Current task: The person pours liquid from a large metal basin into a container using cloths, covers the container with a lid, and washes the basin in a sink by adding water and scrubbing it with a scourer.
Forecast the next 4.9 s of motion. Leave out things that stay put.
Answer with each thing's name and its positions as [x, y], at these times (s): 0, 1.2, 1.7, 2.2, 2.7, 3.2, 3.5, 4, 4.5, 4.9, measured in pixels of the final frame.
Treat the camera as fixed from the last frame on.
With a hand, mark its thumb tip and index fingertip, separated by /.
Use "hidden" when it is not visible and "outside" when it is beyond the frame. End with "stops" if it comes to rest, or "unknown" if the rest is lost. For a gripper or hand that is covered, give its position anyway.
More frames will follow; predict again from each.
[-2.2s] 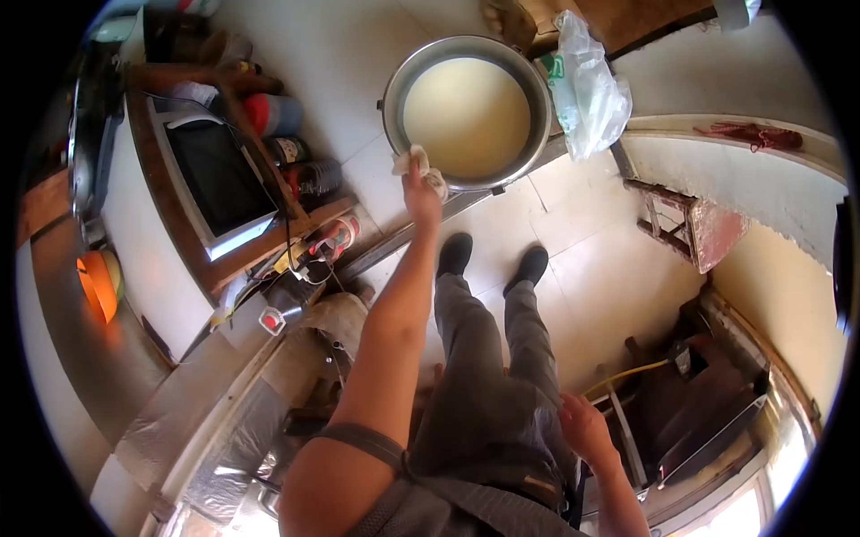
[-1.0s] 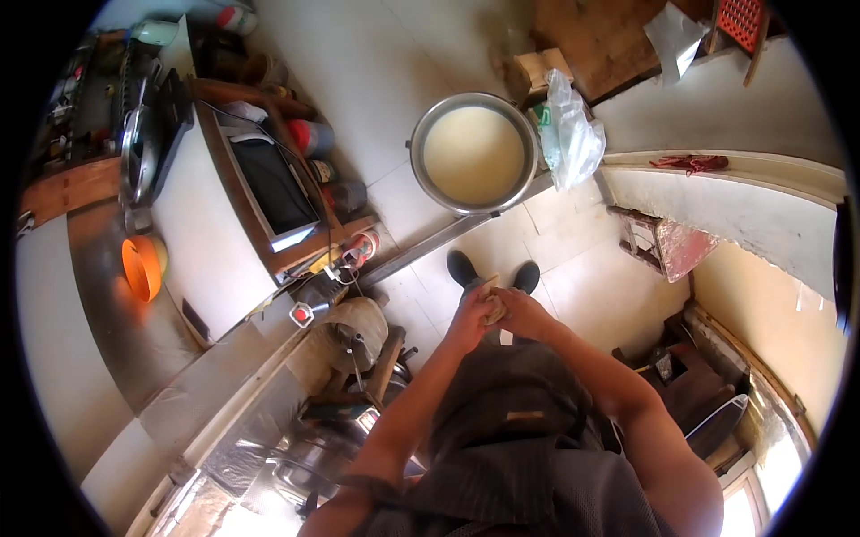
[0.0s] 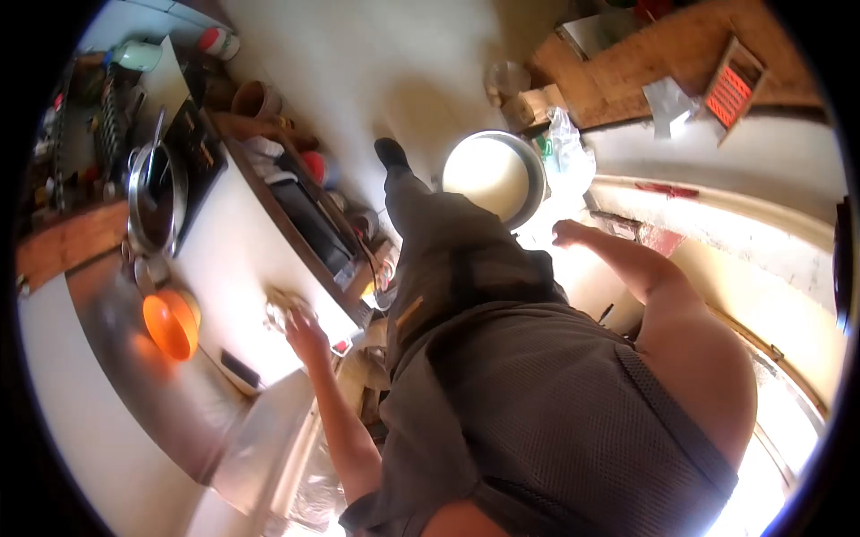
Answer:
round metal pot lid: hidden hidden hidden hidden hidden outside [422, 49] [498, 169] [509, 203] [505, 231]
left hand: [310, 317]/[292, 308] [210, 39]/[212, 42] outside unknown
right hand: [554, 245]/[555, 238] outside unknown

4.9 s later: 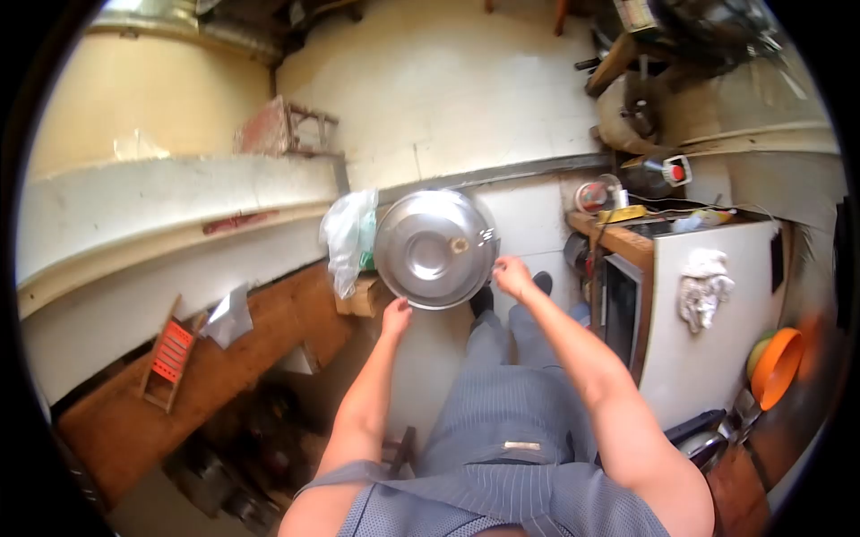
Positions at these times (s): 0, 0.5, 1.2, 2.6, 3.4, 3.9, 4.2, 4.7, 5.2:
left hand: [410, 311]/[407, 300] [433, 302]/[438, 297] outside outside unknown
right hand: [493, 272]/[494, 263] [576, 224]/[567, 221] outside unknown

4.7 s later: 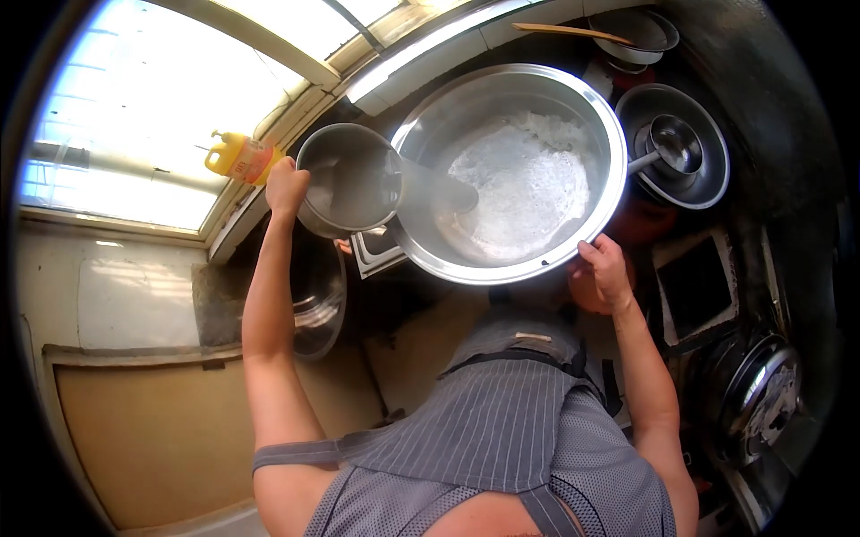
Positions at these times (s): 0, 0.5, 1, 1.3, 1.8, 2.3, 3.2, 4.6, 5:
small stainless steel pot: [348, 180] [361, 169] [369, 157] [371, 153] [361, 139] [361, 126] [323, 212] [368, 199] [336, 201]
green plastic tap handle: [353, 141] [353, 141] [353, 141] [353, 141] [353, 141] [353, 141] [353, 141] [369, 142] [372, 141]
left hand: [300, 173]/[296, 172] [314, 157]/[309, 157] [326, 147]/[323, 146] [331, 142]/[329, 142] [339, 147]/[340, 155] [335, 142]/[338, 154] [310, 193]/[313, 197] [362, 196]/[365, 194] [336, 202]/[339, 201]
right hand: [581, 242]/[572, 242] [581, 243]/[573, 242] [581, 242]/[574, 241] [582, 242]/[575, 242] [582, 242]/[575, 242] [582, 242]/[573, 244] [350, 157]/[356, 154] [358, 145]/[361, 142] [352, 144]/[355, 144]

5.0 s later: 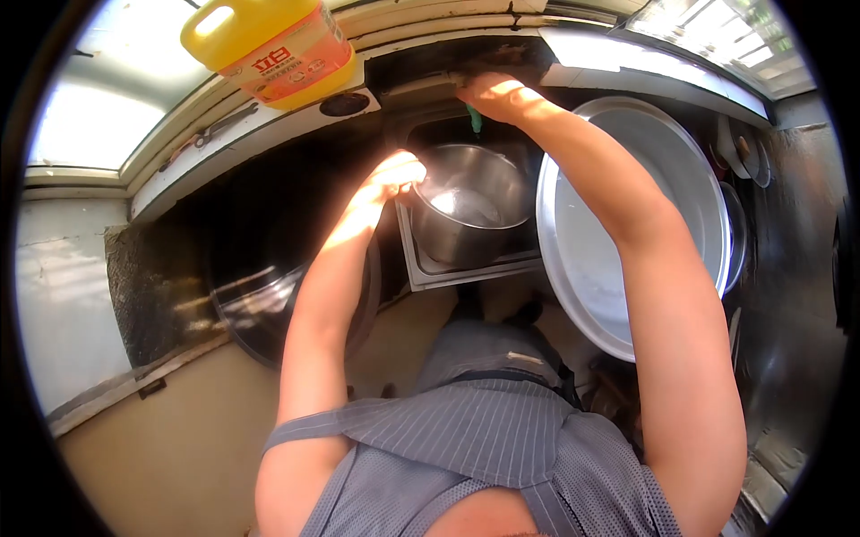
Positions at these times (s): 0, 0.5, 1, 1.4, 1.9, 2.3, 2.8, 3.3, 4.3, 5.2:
small stainless steel pot: [466, 201] [428, 278] [435, 308] [415, 273] [471, 223] [562, 172] [670, 206] [785, 264] [701, 347] [703, 340]
left hand: [414, 178]/[415, 177] [364, 289]/[368, 271] [357, 270]/[354, 262] [368, 198]/[356, 190] [401, 175]/[395, 170] [450, 155]/[454, 175] [561, 149]/[565, 172] [763, 252]/[764, 232] [699, 383]/[698, 380] [484, 262]/[481, 265]
right hand: [474, 101]/[470, 98] [522, 142]/[494, 124] [669, 271]/[663, 258] [706, 326]/[704, 318] [703, 344]/[702, 336] [687, 356]/[687, 348] [686, 358]/[686, 350] [731, 386]/[736, 360] [685, 366]/[683, 363] [692, 344]/[682, 334]

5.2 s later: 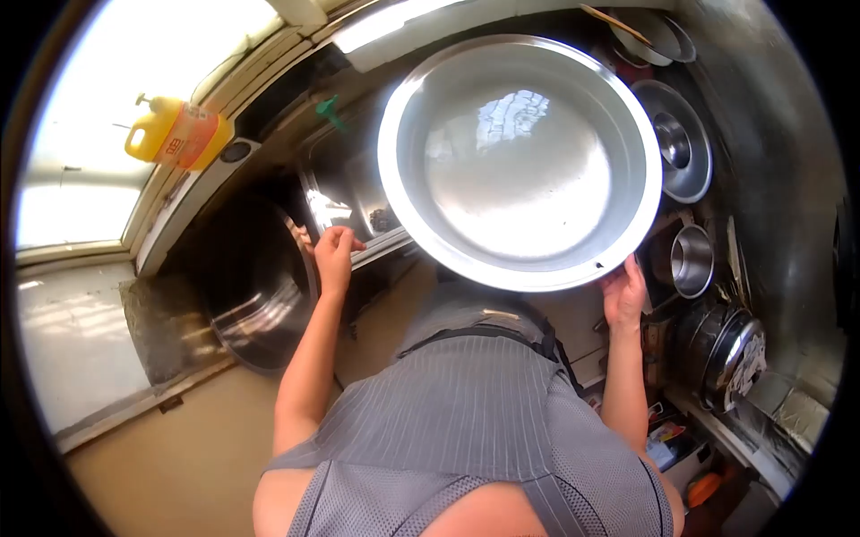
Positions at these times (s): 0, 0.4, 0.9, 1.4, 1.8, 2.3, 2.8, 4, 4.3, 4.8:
steel wool scourer: [383, 219] [388, 211] [362, 193] [470, 142] [511, 163] [527, 173] [470, 111] [415, 170] [401, 137] [521, 70]
left hand: [349, 228]/[353, 233] [378, 211]/[376, 209] [356, 201]/[348, 198] [404, 141]/[392, 129] [371, 187]/[363, 180] [393, 178]/[379, 150] [395, 177]/[380, 151] [392, 183]/[395, 159] [404, 188]/[396, 163] [408, 191]/[394, 165]
right hand: [634, 255]/[619, 248] [625, 252]/[616, 250] [628, 269]/[623, 267] [627, 219]/[632, 198] [522, 151]/[509, 135] [555, 188]/[545, 182] [467, 126]/[464, 123] [419, 176]/[412, 160] [408, 151]/[386, 137] [527, 81]/[523, 62]

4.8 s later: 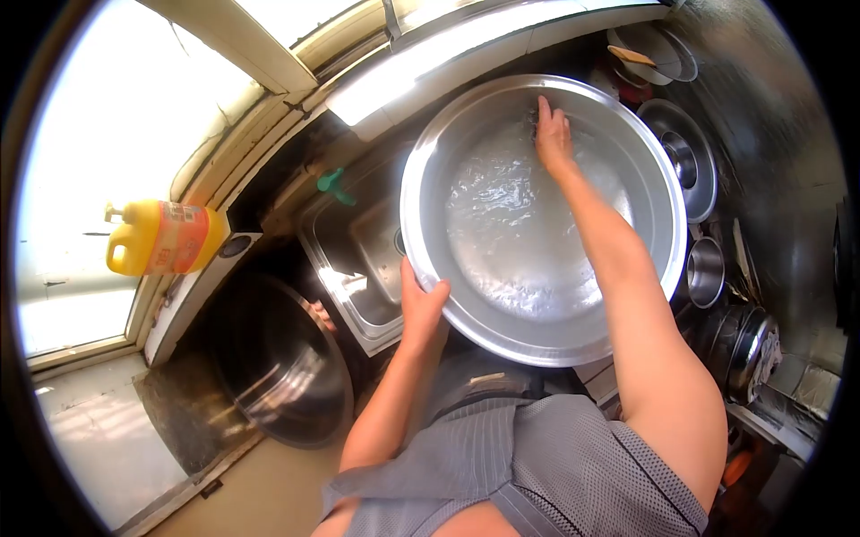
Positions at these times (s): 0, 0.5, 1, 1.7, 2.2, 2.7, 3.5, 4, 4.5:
steel wool scourer: [540, 121] [480, 150] [459, 115] [540, 83] [520, 151] [440, 200] [521, 99] [450, 138] [591, 202]
left hand: [443, 280]/[421, 249] [427, 226]/[403, 199] [432, 250]/[406, 224] [432, 254]/[406, 227] [431, 244]/[409, 226] [432, 240]/[406, 204] [432, 248]/[405, 212] stops
right hand: [541, 126]/[536, 105] [477, 160]/[474, 144] [456, 127]/[457, 125] [533, 91]/[533, 88] [517, 160]/[522, 147] [440, 207]/[438, 189] [525, 104]/[531, 99] [466, 136]/[462, 122] [592, 205]/[598, 194]

